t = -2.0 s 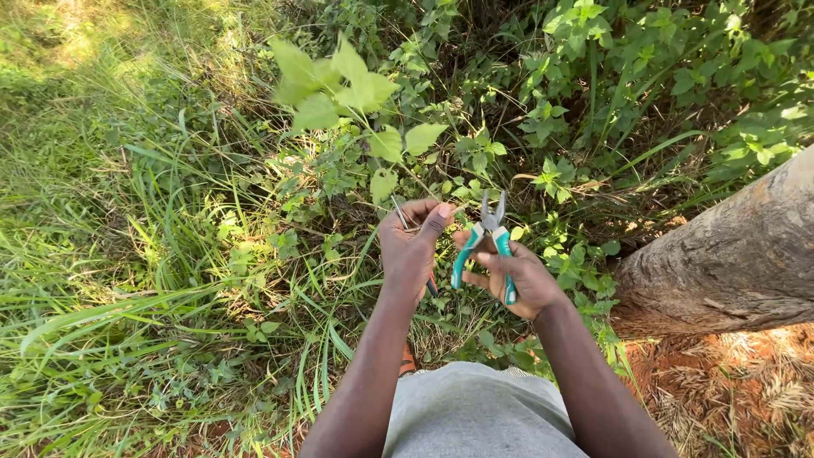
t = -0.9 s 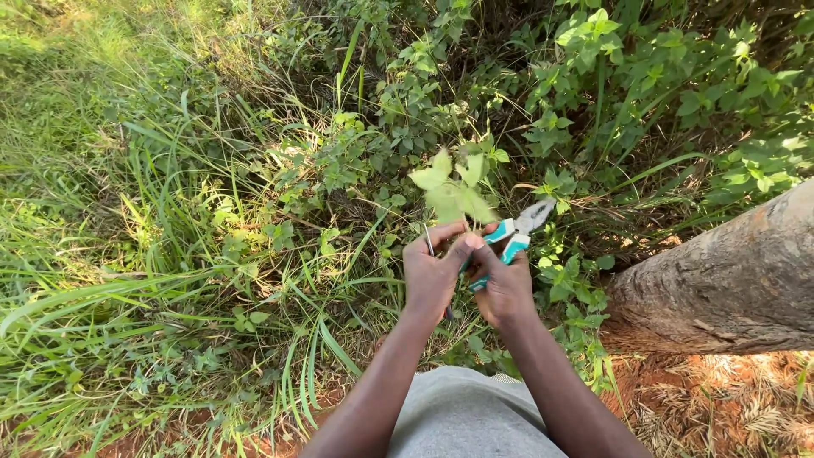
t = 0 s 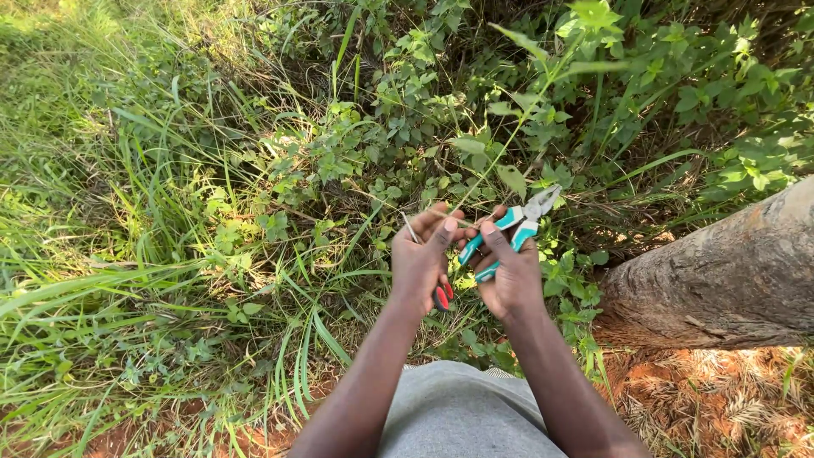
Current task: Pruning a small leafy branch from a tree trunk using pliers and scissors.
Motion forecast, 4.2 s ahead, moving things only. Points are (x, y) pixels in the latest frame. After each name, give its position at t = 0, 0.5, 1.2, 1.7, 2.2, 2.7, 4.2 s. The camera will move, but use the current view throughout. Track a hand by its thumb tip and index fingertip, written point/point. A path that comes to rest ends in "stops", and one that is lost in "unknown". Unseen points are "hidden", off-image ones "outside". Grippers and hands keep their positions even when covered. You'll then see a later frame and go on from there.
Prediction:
teal-handled pliers: (518, 226) (475, 273) (483, 262) (475, 263) (476, 255) (478, 255) (482, 260)
red and black scissors: (432, 274) (403, 238) (402, 258) (412, 254) (420, 250) (421, 252) (418, 210)
small leafy branch: (515, 127) (471, 164) (513, 140) (536, 180) (523, 190) (549, 208) (441, 241)
left hand: (446, 221)/(439, 206) (408, 178)/(421, 177) (408, 197)/(425, 201) (427, 189)/(445, 197) (443, 188)/(456, 184) (447, 191)/(458, 185) (452, 201)/(450, 203)
right hand: (487, 227)/(494, 214) (477, 272)/(455, 268) (484, 275)/(468, 262) (468, 280)/(458, 269) (465, 277)/(456, 278) (463, 267)/(474, 292) (475, 276)/(489, 291)

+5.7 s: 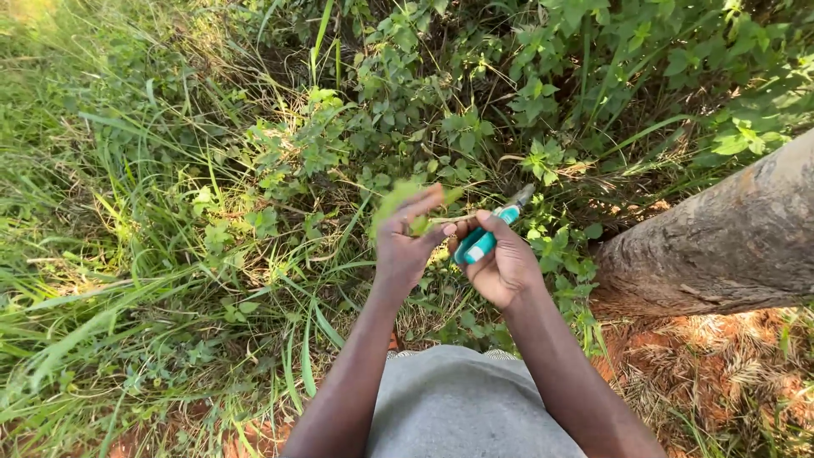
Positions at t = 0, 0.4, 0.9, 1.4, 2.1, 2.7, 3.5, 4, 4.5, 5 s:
teal-handled pliers: (497, 223) (505, 216) (482, 236) (480, 233) (488, 237) (475, 240) (486, 239) (479, 237) (481, 235) (475, 244)
red and black scissors: hidden (419, 276) (422, 270) (426, 275) (427, 275) (430, 276) stops
small leafy branch: (410, 207) (463, 118) (446, 115) (470, 111) (481, 104) (473, 110) (464, 116) (409, 124) (415, 132) (408, 134)
left hand: (452, 230)/(449, 205) (442, 218)/(452, 220) (434, 208)/(433, 195) (443, 212)/(439, 200) (452, 222)/(449, 210) (447, 220)/(446, 208) (454, 226)/(451, 211) (446, 230)/(444, 224) stops
right hand: (484, 215)/(479, 218) (481, 229)/(474, 225) (475, 255)/(462, 248) (474, 251)/(459, 239) (457, 253)/(467, 255) (460, 267)/(455, 254) (457, 254)/(465, 254) (463, 252)/(467, 259) (465, 255)/(461, 251) (462, 271)/(463, 257)

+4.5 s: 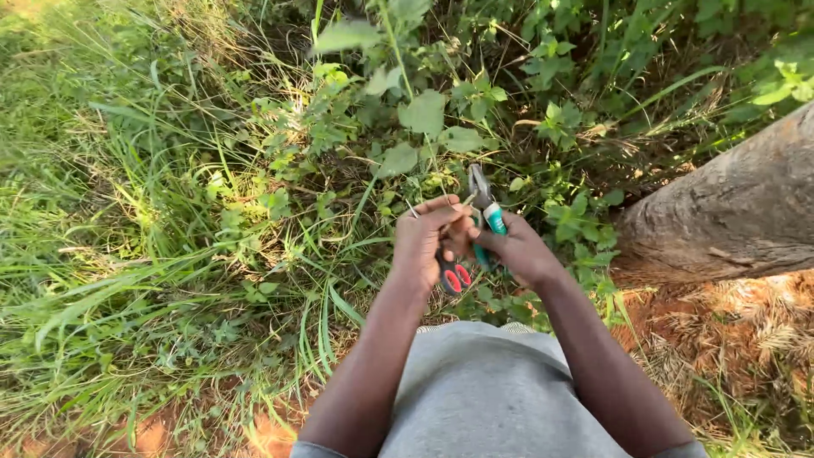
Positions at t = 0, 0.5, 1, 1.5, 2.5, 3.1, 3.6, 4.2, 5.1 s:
teal-handled pliers: (488, 212) (483, 222) (480, 222) (482, 222) (488, 218) (507, 195) (534, 194) (505, 213) (502, 218)
red and black scissors: (446, 263) (440, 264) (437, 266) (435, 270) (435, 273) (444, 272) (438, 279) (432, 259) (409, 239)
small leafy branch: (413, 108) (405, 111) (423, 102) (411, 109) (435, 96) (403, 91) (702, 121) (491, 76) (418, 129)
left hand: (456, 206)/(454, 199) (454, 206)/(451, 198) (452, 210)/(450, 200) (454, 212)/(453, 206) (449, 206)/(452, 210) (466, 212)/(467, 212) (470, 224)/(466, 213) (472, 192)/(475, 189) (425, 161)/(423, 155)
right hand: (472, 234)/(469, 230) (470, 251)/(471, 237) (466, 249)/(469, 228) (460, 254)/(469, 245) (489, 216)/(487, 231) (486, 210)/(484, 210) (530, 186)/(520, 189) (484, 217)/(484, 221) (481, 235)/(481, 236)

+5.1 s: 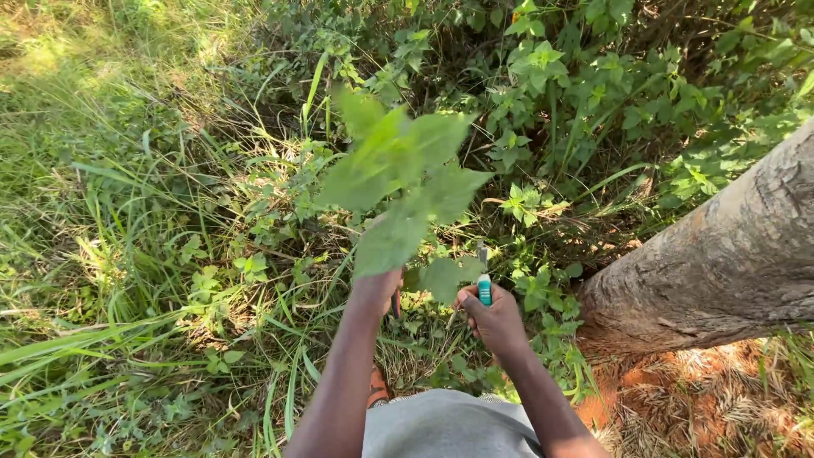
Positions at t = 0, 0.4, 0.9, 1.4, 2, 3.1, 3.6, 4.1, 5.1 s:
teal-handled pliers: (483, 280) (479, 283) (481, 269) (445, 268) (419, 268) (424, 285) (425, 281) (400, 302) (407, 267)
red and black scissors: (397, 295) (399, 296) (395, 293) (404, 304) hidden hidden hidden (570, 278) (521, 224)
small leafy branch: (410, 197) (413, 167) (365, 194) (336, 197) (352, 213) (358, 216) (360, 205) (385, 199) (535, 213)
left hand: (415, 225)/(413, 220) (390, 216)/(396, 207) (385, 227)/(398, 223) (383, 234)/(391, 224) (396, 237)/(428, 246) (420, 264)/(423, 230) (424, 260)/(428, 222) (422, 256)/(418, 244) (422, 252)/(412, 219)
right hand: (464, 294)/(463, 296) (460, 299)/(460, 300) (483, 285)/(474, 280) (470, 277)/(462, 287) (431, 290)/(426, 264) (446, 323)/(445, 320) (438, 308)/(445, 291) (567, 286)/(547, 300) (495, 233)/(494, 226)

